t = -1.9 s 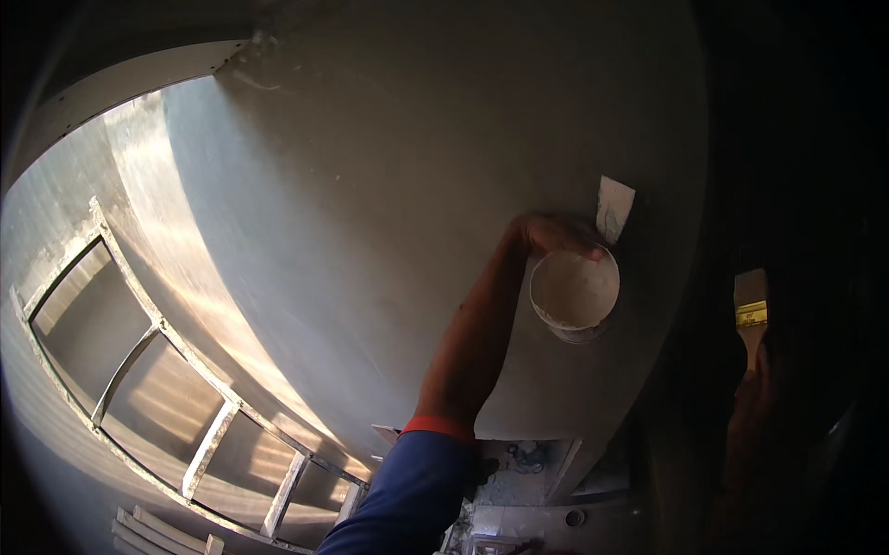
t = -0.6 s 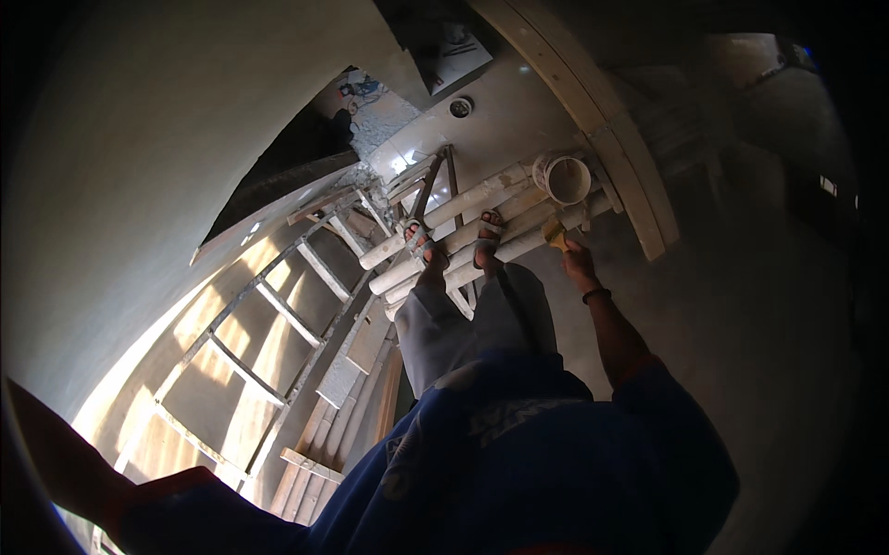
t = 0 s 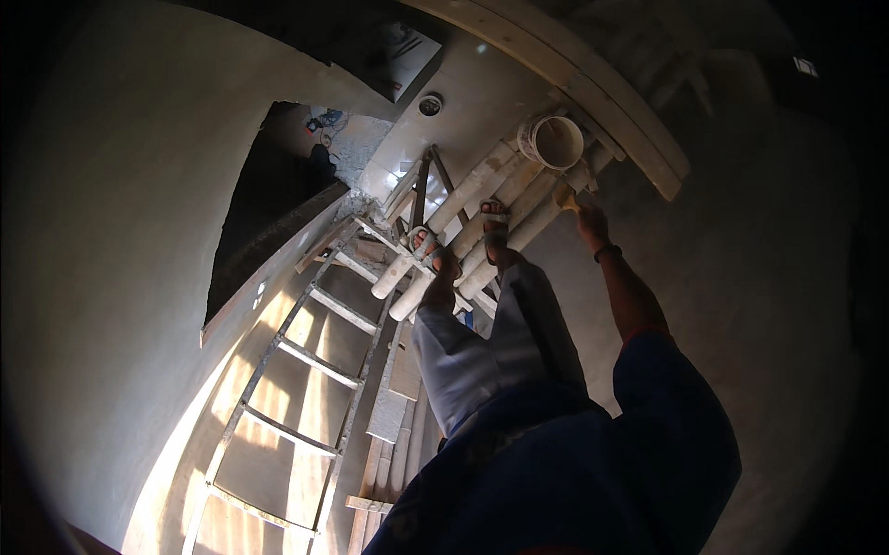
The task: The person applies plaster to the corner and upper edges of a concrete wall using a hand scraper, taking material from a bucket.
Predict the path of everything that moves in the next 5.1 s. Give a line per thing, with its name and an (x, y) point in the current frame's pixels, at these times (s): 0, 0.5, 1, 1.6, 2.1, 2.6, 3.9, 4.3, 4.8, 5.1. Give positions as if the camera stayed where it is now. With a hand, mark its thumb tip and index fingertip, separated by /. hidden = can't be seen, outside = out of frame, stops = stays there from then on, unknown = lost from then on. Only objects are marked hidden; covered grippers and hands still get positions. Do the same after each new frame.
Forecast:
small white plaster bucket: hidden (308, 251) (452, 230) (438, 206) (438, 206) (367, 239) (35, 396) (103, 427) (143, 441) (151, 419)
plaster-covered metal putty knife: hidden (270, 180) (424, 187) (398, 179) (397, 183) (309, 210) hidden hidden hidden (20, 352)
wooden-handled paintbrush: (568, 200) (574, 149) (561, 127) hidden hidden hidden hidden hidden hidden hidden
red plastic hand scraper: hidden hidden hidden hidden (575, 138) (580, 146) (396, 169) (40, 419) (81, 365) (101, 320)
left hand: (55, 341)/(48, 334) (307, 232)/(306, 211) (444, 206)/(447, 204) (420, 188)/(426, 191) (421, 189)/(425, 191) (347, 220)/(341, 203) unknown
right hand: (579, 214)/(579, 211) (573, 162)/(575, 160) (557, 143)/(557, 127) (563, 139)/(563, 138) (580, 145)/(589, 128) (595, 147)/(589, 147) (464, 227)/(408, 131) unknown

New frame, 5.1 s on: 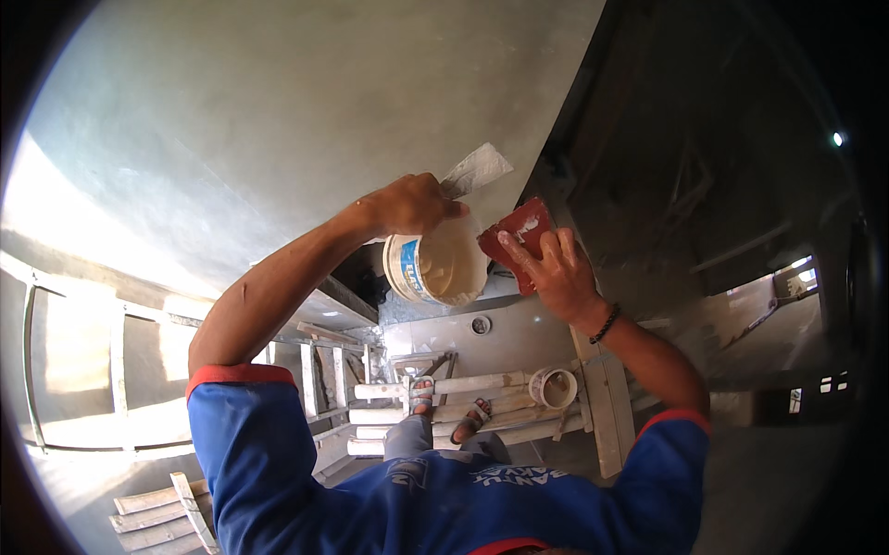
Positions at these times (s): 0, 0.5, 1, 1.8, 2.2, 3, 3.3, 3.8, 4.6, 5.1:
small white plaster bucket: (436, 258) (424, 270) (430, 275) (429, 284) (438, 298) (265, 2) outside outside outside outside
plaster-covered metal putty knife: (475, 171) (462, 173) (468, 169) (486, 197) (494, 209) outside hidden hidden hidden hidden
red plastic hand scraper: (520, 241) (550, 261) (555, 257) (516, 382) (585, 284) (577, 254) outside hidden hidden hidden
left hand: (463, 209)/(439, 221) (453, 217)/(434, 229) (461, 216)/(444, 232) (477, 239)/(456, 254) (482, 252)/(467, 267) outside outside unknown
right hand: (544, 256)/(503, 234) (556, 280)/(546, 270) (558, 269)/(546, 242) (536, 383)/(516, 374) (573, 313)/(566, 274) (585, 263)/(584, 252) (595, 34)/(585, 7) unknown

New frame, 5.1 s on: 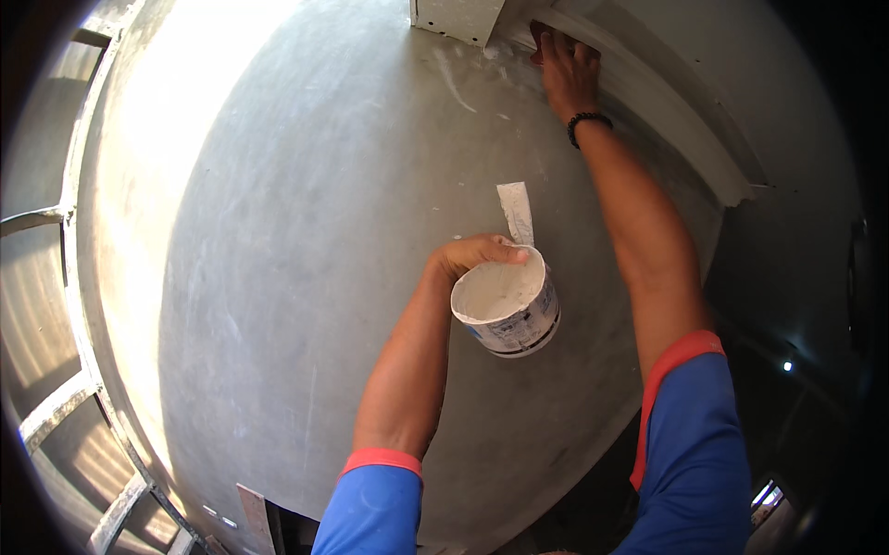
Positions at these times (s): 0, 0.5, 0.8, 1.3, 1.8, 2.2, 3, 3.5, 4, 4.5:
red plastic hand scraper: (550, 40) (548, 33) (545, 29) (536, 29) (560, 24) (551, 38) (549, 36) (559, 20) (546, 33) (552, 31)
right hand: (550, 58)/(545, 34) (560, 48)/(546, 24) (560, 46)/(544, 24) (540, 38)/(537, 18) (561, 28)/(545, 15) (566, 53)/(548, 31) (557, 38)/(554, 23) (569, 21)/(558, 12) (553, 22)/(542, 13) (558, 31)/(543, 23)

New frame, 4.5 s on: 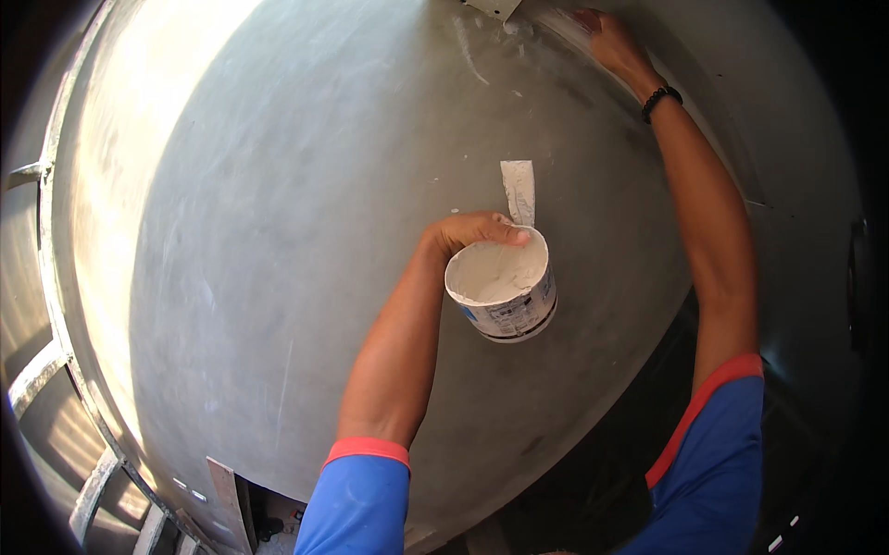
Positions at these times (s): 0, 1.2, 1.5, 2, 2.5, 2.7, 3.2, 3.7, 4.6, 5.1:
red plastic hand scraper: (583, 21) (594, 24) (582, 34) (587, 18) (593, 25) (589, 22) (618, 33) (581, 19) (567, 25) (563, 21)
right hand: (591, 23)/(575, 12) (598, 20)/(591, 14) (596, 35)/(585, 22) (599, 18)/(585, 11) (595, 20)/(588, 17) (594, 16)/(587, 14) (606, 29)/(604, 20) (585, 12)/(578, 8) (583, 22)/(575, 18) (578, 21)/(566, 13)

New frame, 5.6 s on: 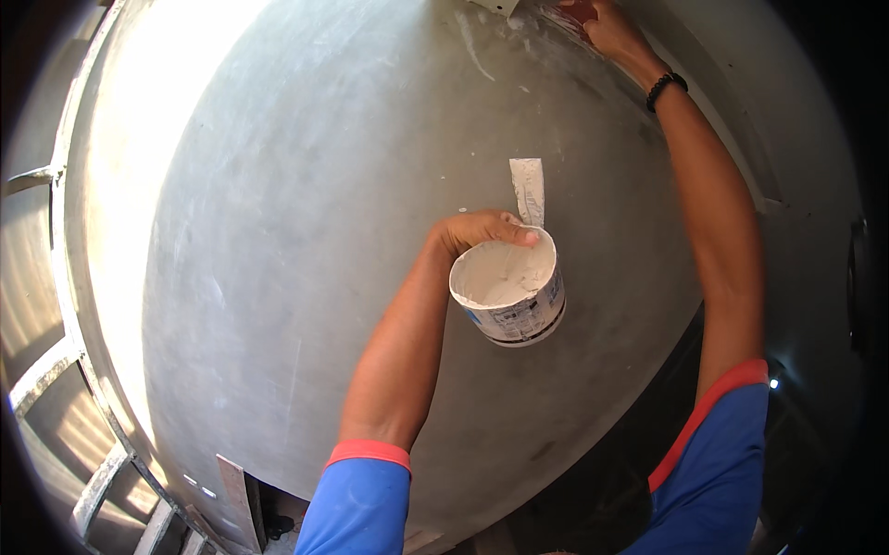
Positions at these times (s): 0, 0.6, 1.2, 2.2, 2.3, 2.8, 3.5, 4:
red plastic hand scraper: (575, 15) (572, 21) (547, 11) (534, 17) (539, 18) (562, 17) (545, 9) (537, 17)
right hand: (579, 15)/(568, 9) (573, 18)/(581, 26) (566, 10)/(559, 8) (546, 13)/(539, 14) (552, 15)/(544, 14) (568, 18)/(568, 18) (549, 8)/(560, 18) (550, 16)/(548, 25)

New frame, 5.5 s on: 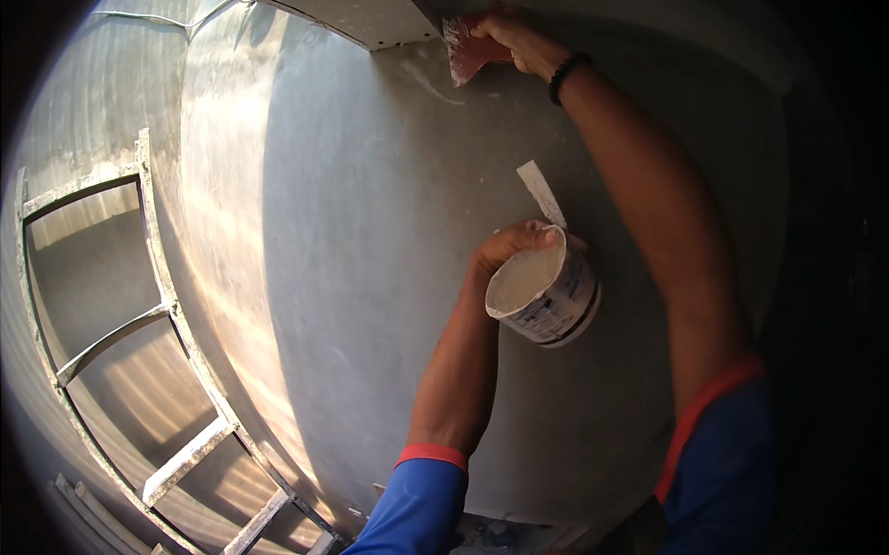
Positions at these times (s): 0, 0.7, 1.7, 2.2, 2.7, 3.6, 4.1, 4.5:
small white plaster bucket: (543, 289) (544, 288) (542, 288) (547, 288) (533, 284) (598, 469) (598, 527) (580, 497)
plaster-covered metal putty knife: (542, 194) (541, 195) (539, 195) (544, 195) (535, 191) (631, 366) (648, 433) (627, 390)
red plastic hand scraper: (475, 47) (467, 47) (468, 48) (476, 27) (658, 178) (689, 429) (683, 487) (718, 456)
left hand: (557, 236)/(575, 246) (557, 238)/(576, 245) (557, 235)/(572, 241) (558, 236)/(574, 242) (557, 233)/(570, 244) (637, 426)/(616, 427) (641, 485)/(615, 491) (632, 450)/(612, 446)
right hand: (469, 28)/(471, 25) (462, 15)/(460, 21) (460, 31)/(453, 30) (484, 3)/(476, 4) (683, 171)/(658, 146) (703, 456)/(704, 436) (691, 507)/(680, 503) (732, 456)/(723, 444)

